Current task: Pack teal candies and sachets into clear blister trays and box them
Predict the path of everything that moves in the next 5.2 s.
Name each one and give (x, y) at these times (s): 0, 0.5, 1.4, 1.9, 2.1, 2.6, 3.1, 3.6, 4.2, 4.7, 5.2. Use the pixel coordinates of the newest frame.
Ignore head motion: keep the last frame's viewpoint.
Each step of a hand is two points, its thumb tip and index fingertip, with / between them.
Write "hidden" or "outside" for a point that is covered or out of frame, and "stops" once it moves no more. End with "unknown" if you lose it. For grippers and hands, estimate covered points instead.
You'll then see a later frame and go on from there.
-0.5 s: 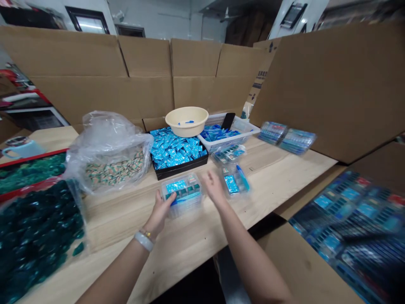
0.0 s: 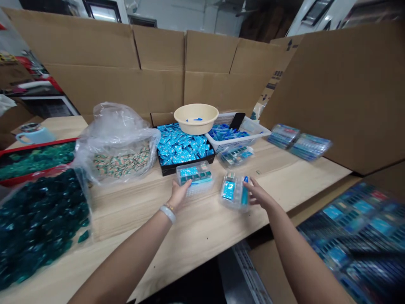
stack of filled blister trays: (235, 191) (203, 217) (124, 244) stops
left hand: (191, 178)/(182, 176) (193, 221)/(193, 211) (44, 275)/(38, 253) (32, 260)/(32, 240) (31, 260)/(29, 239) outside outside unknown
right hand: (242, 181)/(249, 177) (219, 216)/(225, 215) (120, 250)/(115, 236) unknown

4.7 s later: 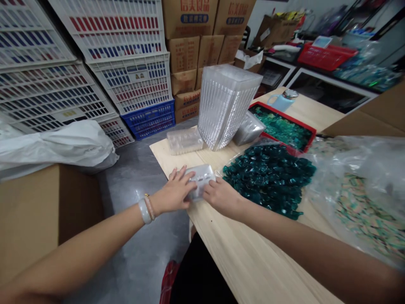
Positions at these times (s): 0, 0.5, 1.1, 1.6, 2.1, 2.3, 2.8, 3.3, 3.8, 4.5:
clear blister tray: hidden (287, 208) hidden hidden (367, 285) (367, 285) (367, 285) (367, 285) hidden hidden
clear blister tray: hidden hidden hidden (207, 177) (236, 204) outside outside outside outside hidden
left hand: (190, 202)/(196, 188) (201, 193)/(205, 172) (202, 199)/(209, 177) (200, 198)/(207, 183) (213, 200)/(216, 186) (203, 200)/(204, 186) (202, 192)/(199, 190) (255, 279)/(255, 269) outside (284, 271)/(290, 250)
right hand: (208, 196)/(207, 197) (296, 248)/(293, 252) (214, 195)/(211, 190) (215, 192)/(214, 192) (249, 243)/(241, 240) outside (216, 239)/(216, 230) (276, 293)/(282, 266) outside outside

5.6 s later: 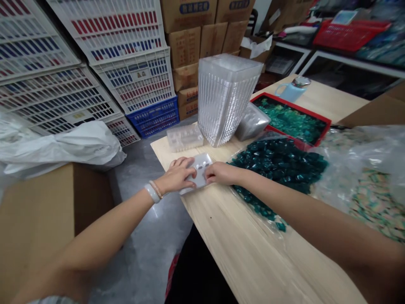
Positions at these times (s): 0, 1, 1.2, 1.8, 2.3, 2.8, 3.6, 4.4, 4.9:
clear blister tray: (200, 169) (242, 247) (250, 253) stops
teal square candy: hidden hidden hidden (305, 251) (284, 288) (269, 243) hidden hidden hidden
teal square candy: hidden hidden hidden hidden hidden hidden (276, 240) (291, 272) (287, 280)
left hand: (196, 187)/(195, 179) (241, 254)/(242, 242) (284, 228)/(279, 221) (294, 253)/(286, 241) (274, 263)/(270, 262) (254, 252)/(257, 252) (273, 246)/(274, 243) (301, 278)/(293, 275) (297, 285)/(289, 285)
right hand: (208, 182)/(209, 183) (271, 263)/(267, 256) (300, 224)/(293, 214) (300, 253)/(294, 241) (283, 287)/(274, 274) (269, 244)/(262, 239) (282, 245)/(273, 231) (295, 279)/(280, 254) (290, 285)/(276, 262)

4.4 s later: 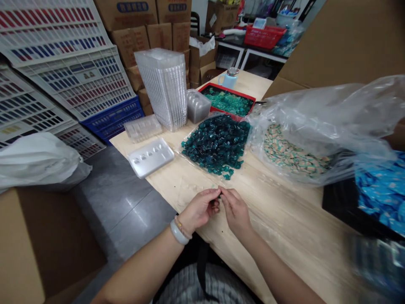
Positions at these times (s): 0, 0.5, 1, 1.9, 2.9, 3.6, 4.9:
teal square candy: (220, 194) (219, 201) (215, 189) hidden hidden hidden (208, 192)
left hand: (222, 193)/(221, 196) (220, 198)/(221, 204) (211, 184)/(215, 185) (218, 156)/(220, 163) (211, 208)/(223, 202) (207, 202)/(209, 198) (205, 166)/(205, 162)
right hand: (223, 198)/(215, 188) (221, 203)/(214, 195) (219, 193)/(214, 190) (230, 154)/(224, 155) (218, 205)/(211, 208) (217, 199)/(211, 195) (217, 162)/(213, 160)

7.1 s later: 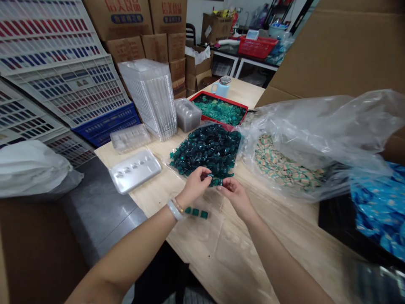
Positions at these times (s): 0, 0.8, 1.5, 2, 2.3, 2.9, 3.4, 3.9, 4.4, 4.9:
teal square candy: (216, 182) (208, 188) (179, 210) stops
teal square candy: hidden hidden hidden hidden hidden (153, 211) (169, 208) (168, 210) (170, 206) (170, 206)
teal square candy: hidden hidden hidden hidden hidden hidden hidden hidden (208, 217) (239, 224)
left hand: (211, 179)/(212, 174) (209, 188)/(208, 192) (164, 213)/(167, 207) (169, 208)/(172, 198) (191, 199)/(195, 188) (149, 207)/(153, 200) (165, 213)/(167, 211) (154, 213)/(155, 204) (207, 226)/(211, 207) (234, 228)/(241, 218)
right hand: (219, 187)/(222, 185) (210, 191)/(215, 191) (179, 213)/(175, 211) (173, 212)/(172, 207) (195, 199)/(199, 193) (178, 207)/(178, 200) (174, 207)/(167, 207) (169, 210)/(166, 203) (209, 224)/(210, 217) (244, 231)/(243, 230)

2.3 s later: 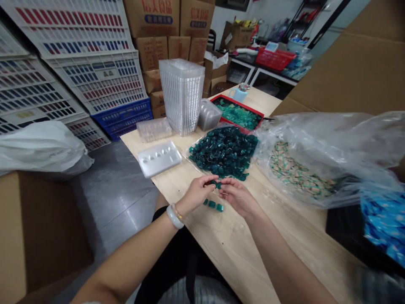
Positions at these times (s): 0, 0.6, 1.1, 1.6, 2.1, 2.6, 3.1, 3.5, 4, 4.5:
teal square candy: hidden (180, 193) (189, 195) (188, 196) (191, 193) stops
teal square candy: hidden hidden hidden hidden (231, 203) (260, 213) (256, 213) (257, 216) (264, 224) (261, 221)
left hand: (216, 187)/(219, 177) (177, 188)/(180, 183) (187, 198)/(188, 197) (179, 195)/(179, 188) (231, 210)/(234, 196) (255, 216)/(261, 208) (257, 211)/(260, 209) (258, 215)/(259, 216) (267, 221)/(262, 225) (260, 216)/(256, 221)
right hand: (221, 187)/(223, 183) (204, 192)/(204, 186) (194, 194)/(188, 193) (191, 195)/(188, 189) (233, 209)/(233, 204) (266, 217)/(263, 218) (258, 215)/(255, 217) (264, 219)/(258, 215) (267, 232)/(263, 223) (265, 228)/(262, 222)

